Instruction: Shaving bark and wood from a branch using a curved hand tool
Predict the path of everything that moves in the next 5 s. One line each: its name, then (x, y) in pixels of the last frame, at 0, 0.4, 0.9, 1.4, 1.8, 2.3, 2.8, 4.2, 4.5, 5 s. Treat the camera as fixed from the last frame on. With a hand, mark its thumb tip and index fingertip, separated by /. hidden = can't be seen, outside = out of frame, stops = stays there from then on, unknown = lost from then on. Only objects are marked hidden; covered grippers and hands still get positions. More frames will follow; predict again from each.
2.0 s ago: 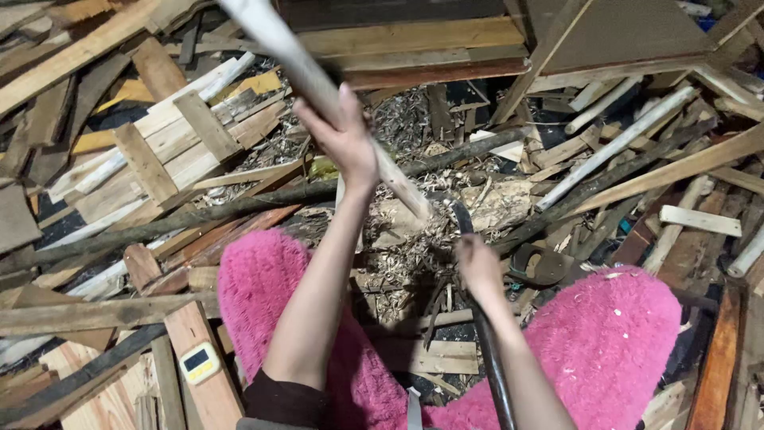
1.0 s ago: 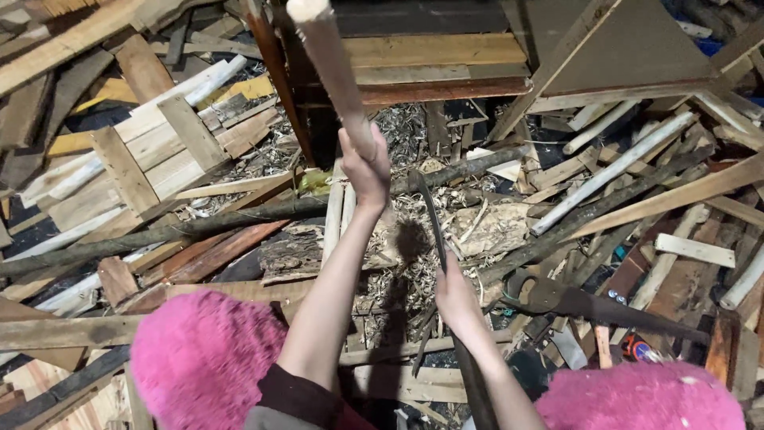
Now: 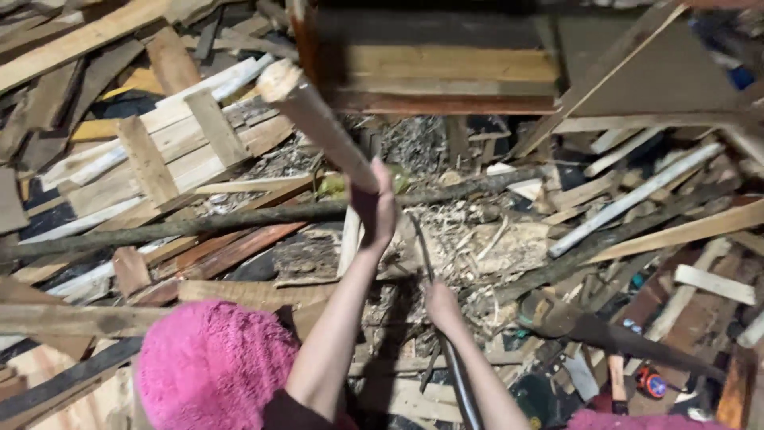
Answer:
pale peeled branch: (356, 170) (367, 172) (371, 164) (390, 166) (387, 166) (370, 172) (393, 171) (351, 178) (365, 178) (376, 175)
dark curved billhook with long handle: (442, 322) (453, 321) (451, 312) (457, 315) (453, 328) (451, 330) (446, 339) (448, 341) (454, 332) (453, 327)
left hand: (389, 166)/(384, 168) (388, 163)/(375, 169) (392, 163)/(380, 167) (373, 170)/(398, 174) (399, 164)/(392, 164) (390, 161)/(379, 163) (409, 168)/(391, 164) (371, 174)/(363, 176) (390, 171)/(379, 168) (395, 169)/(383, 155)
right hand: (422, 290)/(423, 294) (434, 279)/(433, 281) (431, 272)/(431, 276) (442, 275)/(439, 283) (433, 285)/(431, 294) (431, 291)/(431, 303) (434, 292)/(436, 297) (437, 303)/(439, 304) (438, 281)/(436, 286) (434, 285)/(436, 290)

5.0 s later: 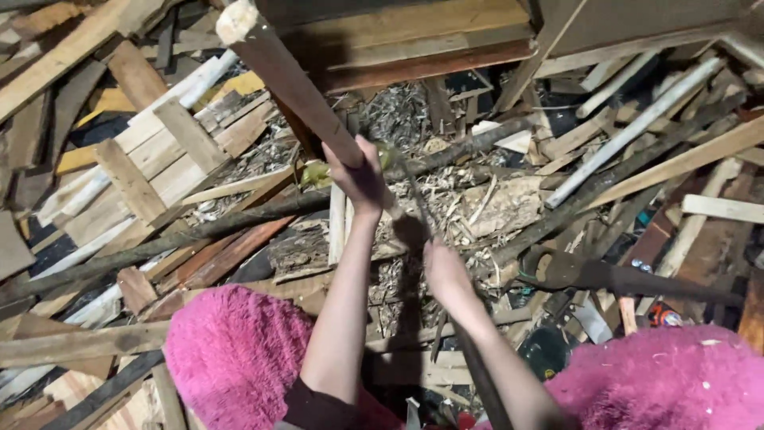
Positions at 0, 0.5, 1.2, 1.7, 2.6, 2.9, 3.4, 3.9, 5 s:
pale peeled branch: (343, 146) (354, 136) (355, 148) (323, 183) (271, 185) (356, 174) (391, 230) (401, 242) (402, 251)
dark curved billhook with long handle: (444, 289) (444, 286) (442, 301) (458, 309) (491, 276) (479, 279) (486, 297) (459, 306) (468, 338)
left hand: (361, 136)/(347, 124) (378, 135)/(364, 125) (374, 140)/(353, 127) (295, 132)/(285, 154) (258, 189)/(291, 165) (363, 167)/(359, 145) (353, 73)/(362, 71) (388, 136)/(385, 106) (339, 213)/(317, 162)
right hand: (420, 251)/(426, 255) (421, 247)/(421, 255) (430, 270)/(431, 271) (433, 260)/(424, 265) (471, 232)/(460, 245) (464, 271)/(447, 252) (476, 299)/(466, 248) (442, 292)/(432, 259) (479, 330)/(475, 349)

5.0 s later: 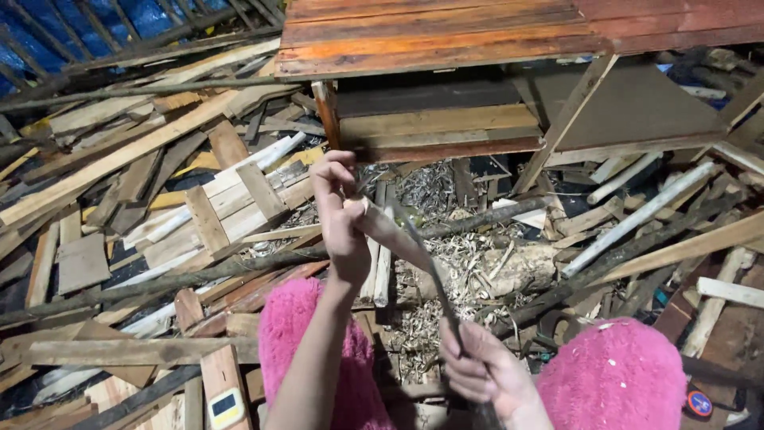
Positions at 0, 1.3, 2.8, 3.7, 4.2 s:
pale peeled branch: (400, 242) (391, 223) (395, 241) (394, 245) (395, 238)
dark curved billhook with long handle: (457, 340) (438, 336) (442, 340) stops
left hand: (361, 213)/(350, 182) (351, 216)/(340, 201) (349, 222)/(329, 206) (342, 224)/(322, 204) (338, 224)/(309, 186)
right hand: (466, 334)/(463, 351) (444, 330)/(439, 351) (452, 331)/(446, 349) (446, 332)/(432, 345) (447, 338)/(441, 354)

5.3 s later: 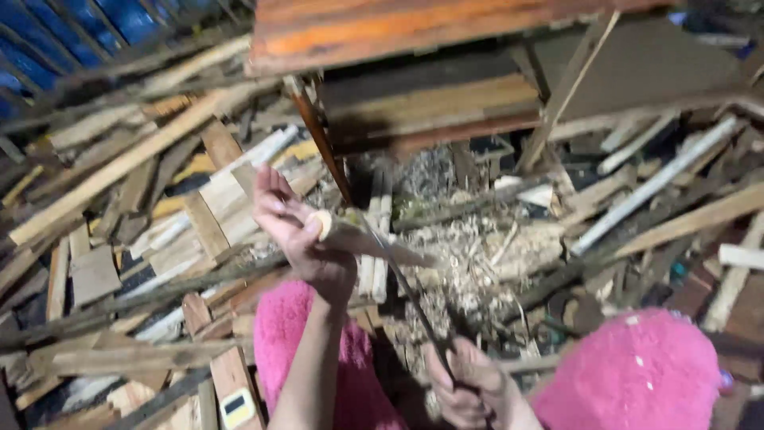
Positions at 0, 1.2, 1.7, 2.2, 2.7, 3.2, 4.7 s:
dark curved billhook with long handle: (445, 361) (440, 350) (441, 352) (445, 332) (446, 363) (444, 348) (442, 334)
left hand: (317, 229)/(284, 200) (313, 229)/(282, 209) (326, 237)/(287, 211) (320, 233)/(287, 213) (324, 237)/(285, 215) (321, 236)/(283, 214) (305, 236)/(293, 228)
right hand: (453, 356)/(450, 375) (446, 339)/(445, 357) (449, 347)/(446, 370) (448, 325)/(446, 346) (454, 358)/(452, 382) (449, 332)/(445, 350) (445, 324)/(445, 344)

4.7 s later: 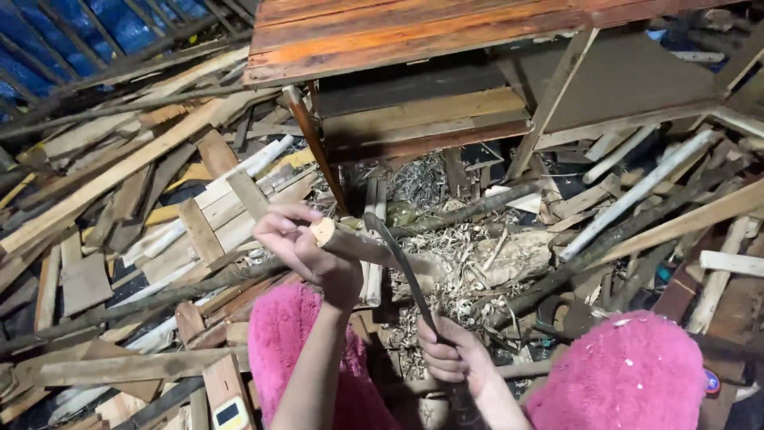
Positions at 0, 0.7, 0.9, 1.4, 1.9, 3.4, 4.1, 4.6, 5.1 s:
pale peeled branch: (376, 252) (374, 256) (373, 258) (380, 256) (385, 252) (389, 263) (396, 267) (395, 265) (386, 263)
dark curved billhook with long handle: (437, 334) (440, 337) (436, 345) (437, 346) (447, 358) (446, 355) (448, 352) (453, 336) (452, 335)
left hand: (307, 236)/(294, 229) (300, 235)/(285, 229) (297, 224)/(285, 219) (315, 226)/(289, 219) (335, 230)/(297, 216) (338, 236)/(297, 211) (344, 239)/(302, 208) (348, 242)/(307, 200) (318, 232)/(290, 214)
right hand: (440, 325)/(440, 344) (436, 324)/(438, 340) (434, 330)/(434, 347) (442, 330)/(445, 349) (456, 356)/(449, 373) (449, 343)/(451, 361) (449, 336)/(450, 355) (452, 323)/(451, 333) (451, 318)/(451, 332)

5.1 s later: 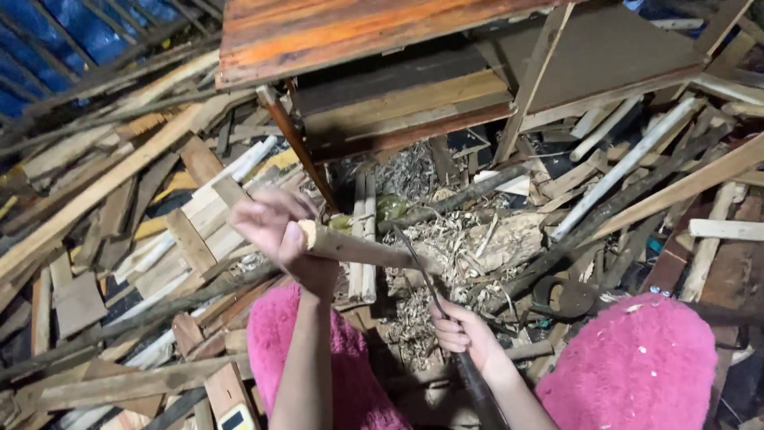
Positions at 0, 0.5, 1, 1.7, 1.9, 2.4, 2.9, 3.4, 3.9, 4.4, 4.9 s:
pale peeled branch: (370, 252) (378, 249) (375, 244) (368, 250) (368, 248) (357, 239) (352, 229) (372, 242) (373, 253) stops
dark curved billhook with long handle: (444, 318) (449, 322) (442, 354) (433, 344) (452, 320) (442, 315) (442, 305) (447, 327) (460, 344) (444, 326) (447, 334)
left hand: (298, 224)/(267, 207) (302, 221)/(265, 220) (302, 225)/(266, 222) (289, 226)/(249, 218) (281, 218)/(246, 213) (272, 209)/(251, 204) (280, 189)/(273, 182) (318, 214)/(292, 212) (329, 218)/(298, 216) (328, 224)/(300, 221) (322, 223)/(294, 219)
right hand: (442, 301)/(443, 314) (445, 307)/(446, 320) (450, 340)/(446, 361) (435, 332)/(437, 348) (439, 306)/(438, 318) (437, 301)/(439, 315) (435, 306)/(429, 311) (446, 353)/(438, 345) (437, 346)/(439, 342) (433, 321)/(428, 321) (443, 350)/(443, 347)

